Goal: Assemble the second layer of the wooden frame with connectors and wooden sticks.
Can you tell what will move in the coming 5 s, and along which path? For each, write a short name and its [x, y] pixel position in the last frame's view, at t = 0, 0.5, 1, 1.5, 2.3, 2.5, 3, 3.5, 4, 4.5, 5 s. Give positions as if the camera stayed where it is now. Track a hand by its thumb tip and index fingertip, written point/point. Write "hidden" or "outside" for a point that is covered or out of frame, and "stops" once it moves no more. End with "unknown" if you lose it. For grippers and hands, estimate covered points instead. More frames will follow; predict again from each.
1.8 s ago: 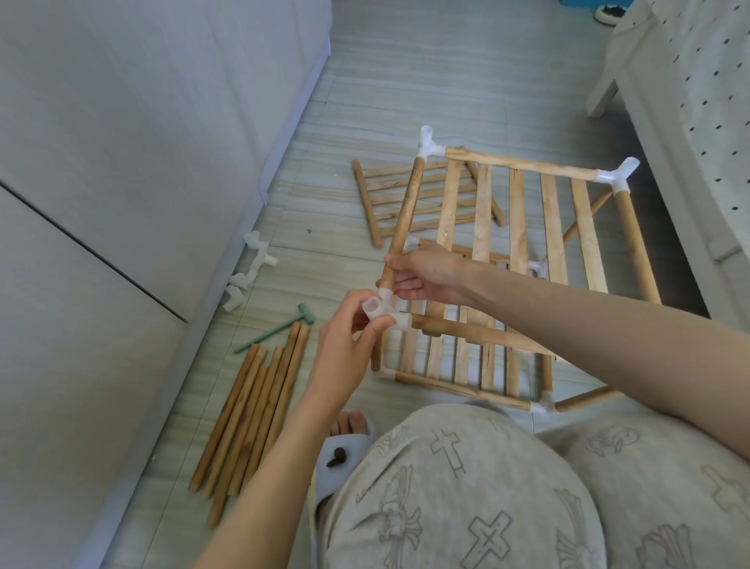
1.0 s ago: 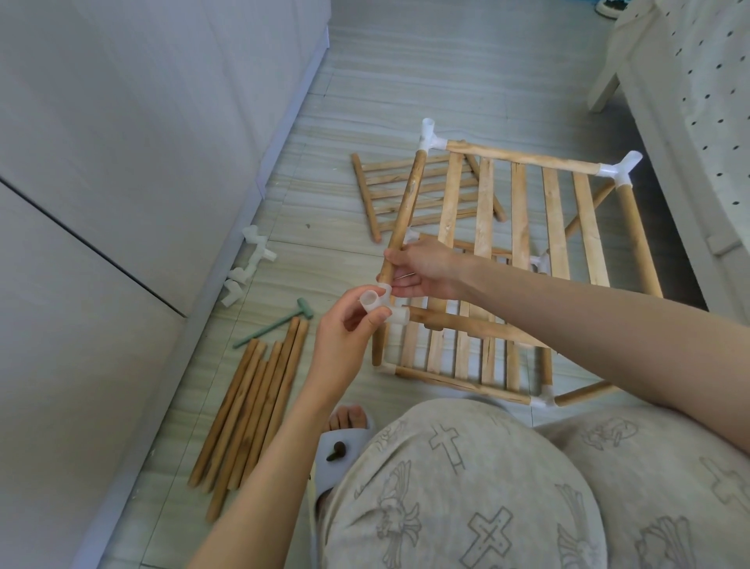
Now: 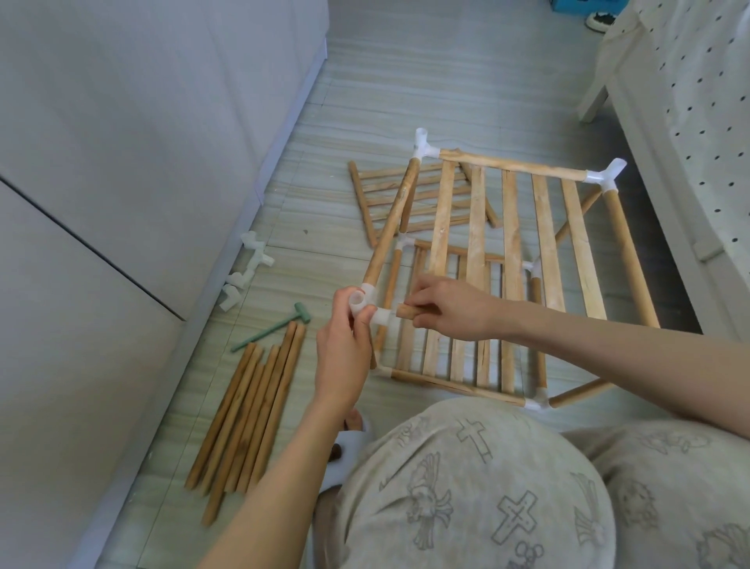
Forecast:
wooden slatted rack frame: [507, 249] [510, 249] [516, 254] [497, 239] [497, 239] [500, 233] [513, 244] [520, 246] [534, 249] stops
white plastic corner connector: [368, 304] [374, 308] [381, 312] [390, 314] [386, 313] [385, 312] [383, 312] [387, 315] [409, 330] [417, 328] [409, 318]
left hand: [366, 304]/[366, 302] [375, 308]/[377, 303] [390, 312]/[388, 311] [362, 262]/[384, 269] [376, 271]/[386, 268] [385, 285]/[392, 284] [389, 319]/[378, 306] [390, 313]/[384, 294] [416, 343]/[412, 309] [426, 336]/[422, 292] [438, 317]/[438, 302]
right hand: [409, 317]/[409, 315] [410, 318]/[410, 317] [419, 296]/[440, 320] [386, 208]/[389, 222] [381, 225]/[381, 233] [408, 242]/[401, 253] [416, 327]/[412, 311] [426, 333]/[421, 318] [437, 343]/[432, 329] [439, 343]/[442, 336] [475, 346]/[481, 322]

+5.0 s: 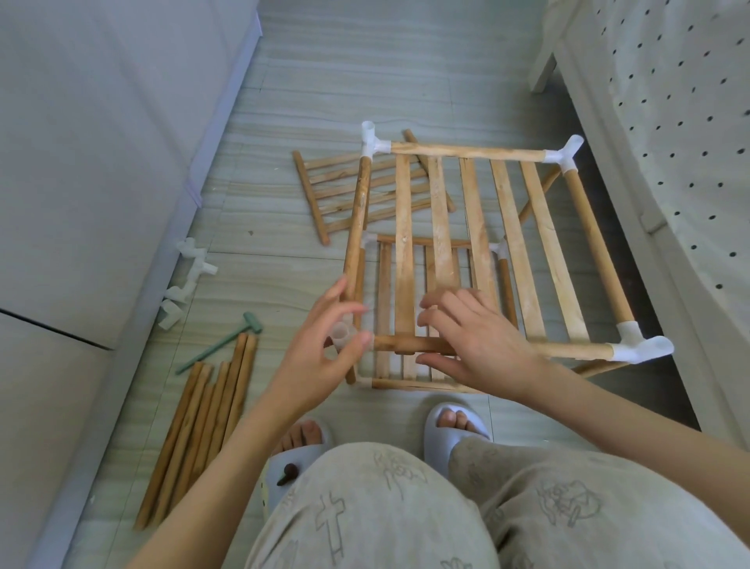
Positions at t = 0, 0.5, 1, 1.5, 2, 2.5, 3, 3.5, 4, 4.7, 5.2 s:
wooden slatted rack frame: [477, 246] [476, 242] [472, 243] [466, 243] [468, 234] [465, 232] [467, 225] [474, 229] [468, 225] stops
white plastic corner connector: [343, 336] [345, 339] [350, 345] [344, 351] [350, 339] [357, 343] [392, 349] [428, 358] [437, 370] [370, 326] [329, 285]
left hand: [373, 332]/[375, 313] [373, 278]/[379, 284] [368, 279]/[374, 288] [376, 295]/[382, 288] [378, 288]/[408, 277] [380, 281]/[409, 285] [403, 284]/[424, 286] [418, 279]/[444, 288] [428, 295]/[453, 295] [396, 263]/[416, 274] [363, 243]/[357, 244]
right hand: [419, 355]/[426, 327] [412, 342]/[430, 343] [409, 342]/[424, 345] [408, 345]/[420, 344] [414, 338]/[428, 336] [414, 337]/[430, 337] [446, 338]/[452, 319] [573, 259]/[540, 271] [553, 265]/[548, 269] [515, 277]/[515, 280] [588, 349]/[573, 354]

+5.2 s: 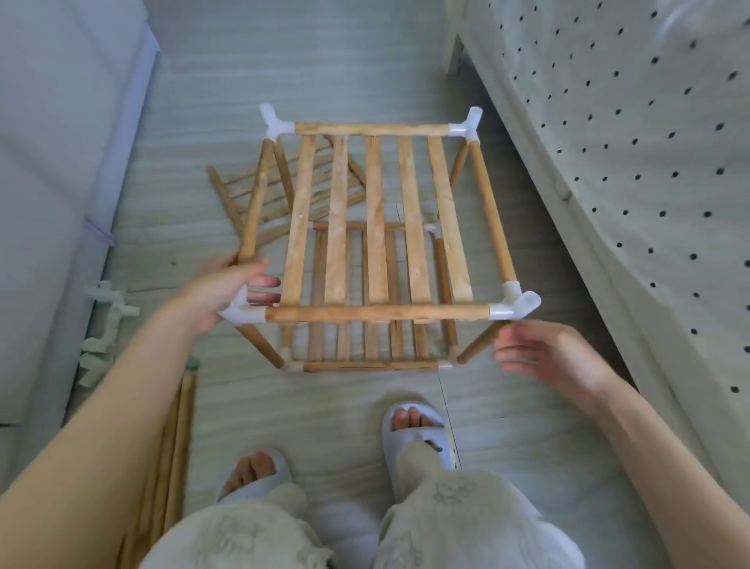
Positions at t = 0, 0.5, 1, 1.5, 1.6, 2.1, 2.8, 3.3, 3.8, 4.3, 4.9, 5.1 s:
wooden slatted rack frame: [375, 223] [376, 236] [375, 234] [346, 229] [339, 236] [345, 238] [349, 235] [360, 225] [353, 241] [378, 235] [367, 244] [367, 243]
white plastic corner connector: [241, 311] [231, 326] [235, 336] [364, 374] [389, 366] [457, 356] [477, 349] [515, 244] [496, 194] [456, 127] [404, 121] [403, 120]
left hand: [270, 261]/[266, 263] [274, 242]/[307, 266] [275, 244]/[306, 266] [331, 316]/[365, 342] [355, 344]/[375, 369] [124, 277]/[213, 257] [189, 284]/[227, 261] [220, 274]/[248, 277] [242, 321]/[272, 334] [212, 245]/[247, 259] [272, 294]/[330, 317] [277, 297]/[328, 317]
right hand: [508, 329]/[495, 337] [492, 223]/[441, 273] [490, 216]/[451, 262] [356, 266]/[381, 240] [330, 289]/[367, 246] [360, 304]/[377, 250] [356, 303]/[374, 244] [300, 286]/[315, 273] [304, 359]/[312, 313] [389, 270]/[402, 247] [386, 271]/[407, 236] [386, 270]/[407, 236]

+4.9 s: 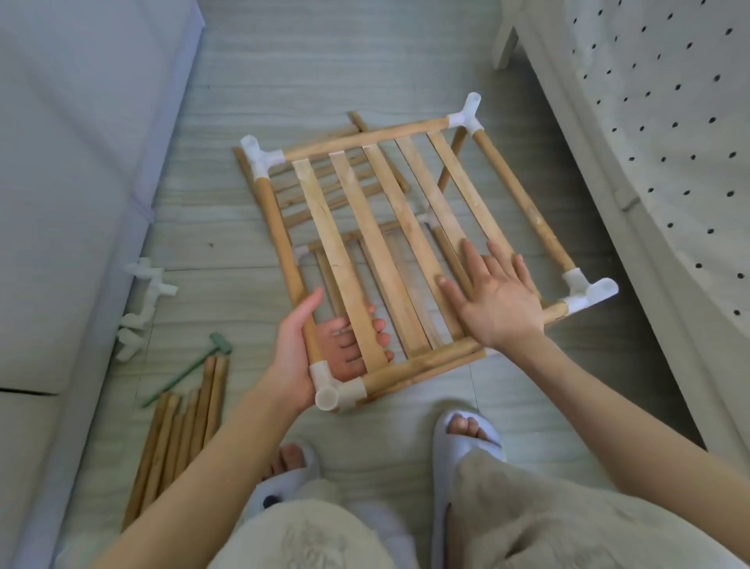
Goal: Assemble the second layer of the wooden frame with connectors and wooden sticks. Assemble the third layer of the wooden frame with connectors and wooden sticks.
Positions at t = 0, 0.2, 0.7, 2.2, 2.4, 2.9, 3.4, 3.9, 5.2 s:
wooden slatted rack frame: [408, 241] [408, 239] [408, 234] [420, 227] stops
white plastic corner connector: [468, 115] [467, 114] [484, 113] hidden hidden hidden [517, 114] stops
bundle of wooden sticks: [164, 446] [164, 446] [164, 446] [164, 446] [130, 483] [136, 465] [19, 339] [283, 194] [427, 276]
left hand: [328, 288]/[381, 315] [333, 292]/[379, 315] [309, 257]/[325, 278] [170, 448]/[138, 436] [184, 449]/[140, 434] [178, 449]/[152, 436] [124, 290]/[116, 261] [308, 99]/[293, 36] [437, 159]/[419, 122]
right hand: [444, 273]/[465, 237] [444, 272]/[464, 237] [440, 267]/[454, 239] [220, 384]/[208, 359] [269, 406]/[262, 381] [264, 404]/[270, 389] [155, 347]/[160, 331] [346, 242]/[322, 232] [639, 250]/[628, 257]

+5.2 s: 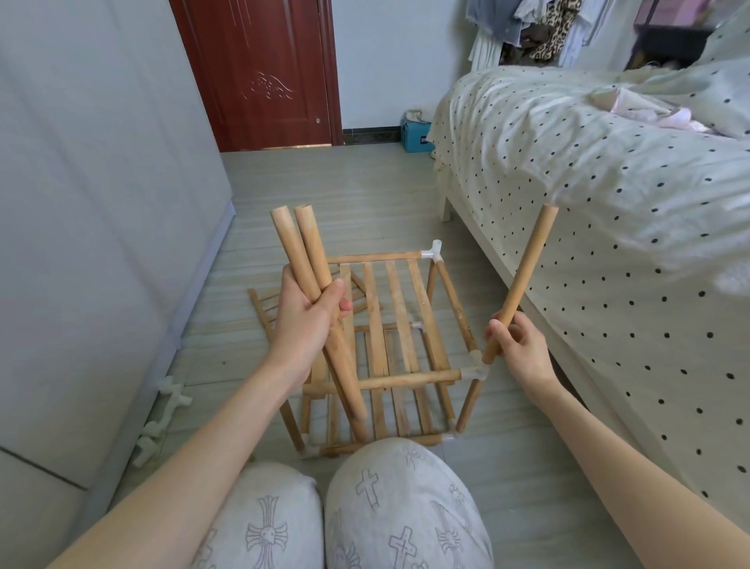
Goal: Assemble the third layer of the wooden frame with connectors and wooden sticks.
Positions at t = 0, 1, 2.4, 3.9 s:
bundle of wooden sticks: [325, 317] [316, 321] [123, 408] [139, 419]
round wooden stick: [520, 284] [514, 298] [483, 309] [483, 309]
round wooden stick: hidden hidden [222, 297] [241, 326]
left hand: [340, 277]/[329, 264] [326, 280]/[319, 265] [145, 361]/[139, 352] [159, 370]/[156, 359]
right hand: [492, 320]/[490, 325] [481, 357]/[498, 378] [254, 337]/[266, 337] [272, 375]/[278, 368]

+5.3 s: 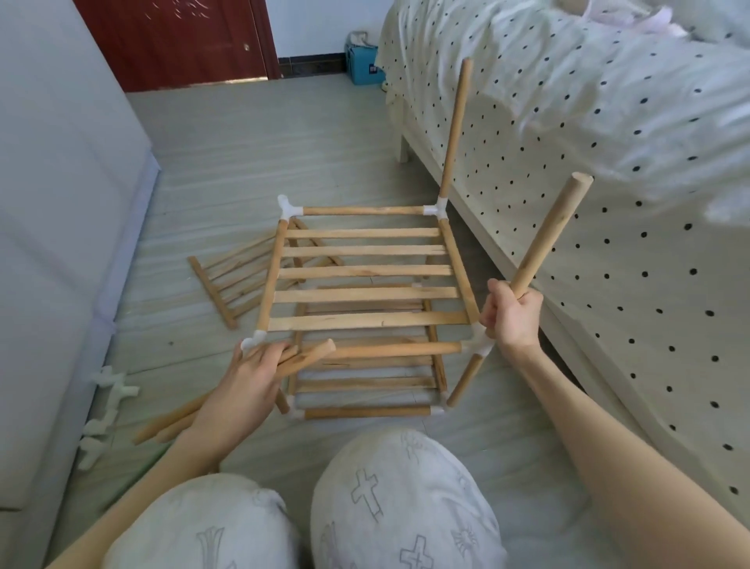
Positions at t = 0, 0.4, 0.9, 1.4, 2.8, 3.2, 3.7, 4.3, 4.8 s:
wooden slatted rack frame: [366, 287] [364, 292] [355, 302] [355, 302] [384, 289] [391, 272] [376, 280] [375, 278] [365, 295]
white plastic corner connector: [287, 209] [263, 223] [243, 227] [214, 232] [252, 287] [272, 291] [276, 353] [275, 353] [270, 367]
bundle of wooden sticks: [234, 392] [233, 373] [237, 293] [95, 344] [263, 350] [268, 352] [300, 402] [301, 398] [217, 339]
round wooden stick: [456, 129] [435, 129] [422, 129] [422, 129] [352, 112] [336, 114] [261, 140] [259, 136] [238, 143]
round wooden stick: [539, 252] [544, 254] [537, 255] [537, 255] [552, 160] [520, 133] [447, 124] stops
round wooden stick: hidden hidden hidden [250, 278] [482, 288] [526, 256] [559, 234] [552, 232] [552, 240]
left hand: [270, 373]/[288, 348] [271, 353]/[283, 327] [267, 252]/[268, 217] [119, 290]/[112, 283] [260, 353]/[301, 310] [300, 349]/[342, 294] [321, 397]/[363, 341] [320, 382]/[365, 333] [238, 302]/[249, 318]
right hand: [490, 285]/[493, 307] [485, 317]/[496, 328] [258, 359]/[263, 361] [238, 314]/[251, 317] [447, 324]/[439, 339] [480, 280]/[493, 309] [524, 244]/[523, 279] [508, 255]/[514, 282] [465, 328]/[457, 324]

